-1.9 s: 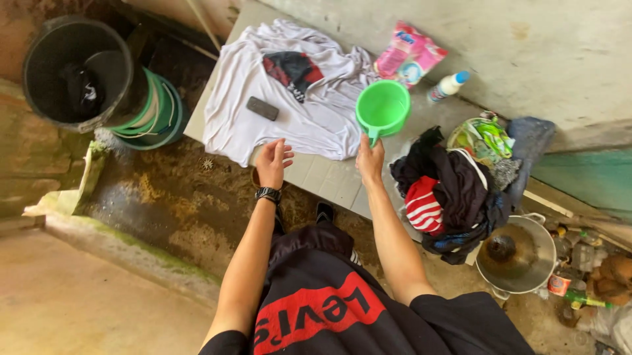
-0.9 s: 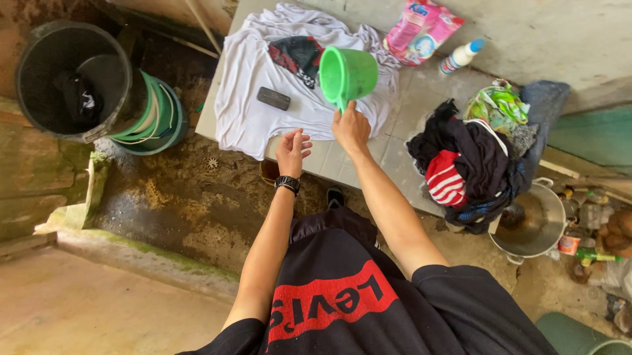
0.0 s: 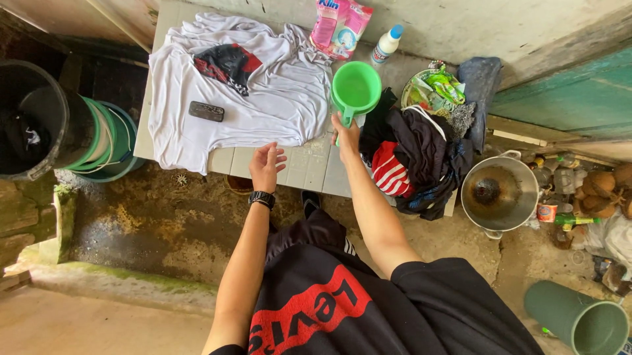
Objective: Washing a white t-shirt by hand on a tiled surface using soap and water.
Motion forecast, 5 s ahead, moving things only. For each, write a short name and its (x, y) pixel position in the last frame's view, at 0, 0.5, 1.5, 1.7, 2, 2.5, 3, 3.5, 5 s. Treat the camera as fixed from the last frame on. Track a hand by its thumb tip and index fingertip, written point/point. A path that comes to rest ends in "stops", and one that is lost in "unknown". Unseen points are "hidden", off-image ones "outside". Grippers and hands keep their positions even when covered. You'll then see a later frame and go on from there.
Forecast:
black scrub brush: (206, 111) (206, 111) (206, 111) (197, 117) (182, 145) (167, 121) (158, 125) (155, 104) (191, 81)
left hand: (273, 148)/(275, 145) (253, 152)/(260, 157) (194, 170)/(195, 166) (185, 156)/(170, 150) (182, 152)/(162, 146) stops
right hand: (332, 117)/(337, 114) (322, 124)/(345, 114) (210, 140)/(207, 120) (198, 130)/(194, 115) (181, 148)/(173, 136) (157, 111)/(156, 108) (153, 122)/(149, 117) (154, 109)/(150, 105) (190, 96)/(178, 84)

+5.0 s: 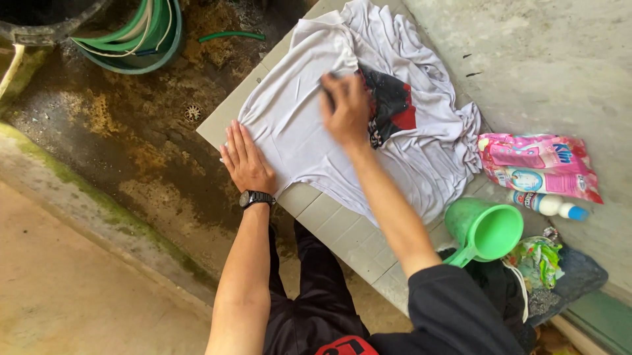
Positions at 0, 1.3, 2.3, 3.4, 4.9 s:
black scrub brush: (335, 91) (314, 161) (343, 152) (336, 165) (249, 116)
white printed t-shirt: (360, 116) (357, 112) (313, 120) (319, 121) (330, 128)
left hand: (254, 147)/(240, 124) (226, 155)/(225, 155) (244, 167)/(239, 162) (304, 195)/(301, 194) (231, 114)/(224, 84)
right hand: (317, 103)/(318, 83) (308, 161)/(315, 146) (335, 151)/(348, 137) (330, 165)/(341, 148) (242, 123)/(245, 100)

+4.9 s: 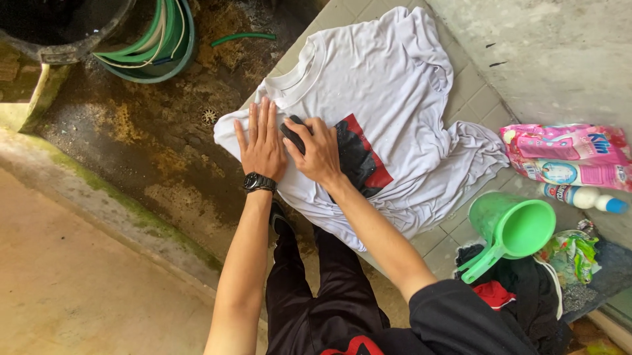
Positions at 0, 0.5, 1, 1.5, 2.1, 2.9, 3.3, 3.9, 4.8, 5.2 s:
black scrub brush: (297, 134) (354, 71) (392, 27) (405, 35) (406, 120) (435, 153) (425, 181) (347, 150) (408, 77) (350, 114)
white printed t-shirt: (365, 133) (365, 133) (365, 133) (365, 133) (365, 133) (361, 141) (358, 153) (369, 163) (366, 169) (373, 170)
left hand: (276, 131)/(269, 103) (278, 134)/(273, 106) (279, 131)/(277, 103) (279, 128)/(277, 99) (280, 131)/(278, 100) (289, 125)/(279, 115) (256, 147)/(247, 158) (326, 162)/(329, 146) stops
right hand: (289, 140)/(293, 118) (338, 76)/(339, 58) (372, 35)/(379, 24) (387, 43)/(394, 26) (391, 120)/(398, 106) (423, 147)/(445, 139) (411, 175)/(431, 165) (335, 153)/(345, 134) (393, 86)/(398, 66) (354, 111)/(358, 92)

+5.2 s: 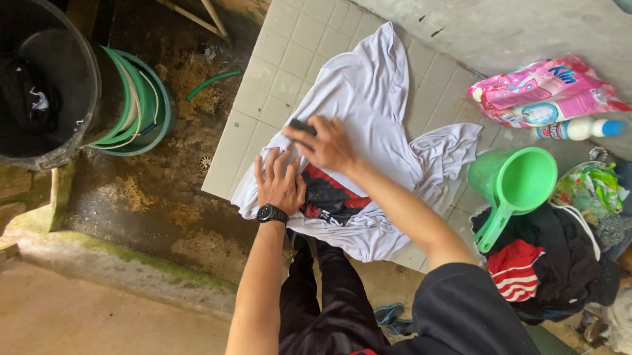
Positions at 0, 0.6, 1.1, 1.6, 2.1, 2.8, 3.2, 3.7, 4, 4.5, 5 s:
black scrub brush: (304, 129) (365, 91) (377, 121) (360, 103) (361, 67) (368, 70) (379, 56) (395, 37) (319, 132) (343, 151) (425, 178)
left hand: (299, 176)/(298, 161) (296, 174)/(294, 169) (294, 175)/(291, 171) (293, 173)/(298, 156) (291, 172)/(295, 159) (293, 171)/(297, 159) (295, 170)/(299, 156) (294, 171)/(298, 158) (292, 170)/(296, 157) (292, 170)/(295, 159) (290, 178)/(293, 169)
right hand: (307, 125)/(302, 107) (356, 103)/(353, 88) (365, 135)/(363, 120) (353, 114)/(351, 99) (348, 82)/(347, 66) (350, 87)/(351, 67) (361, 76)/(360, 53) (369, 52)/(372, 37) (321, 130)/(316, 115) (347, 149)/(346, 134) (404, 182)/(416, 169)

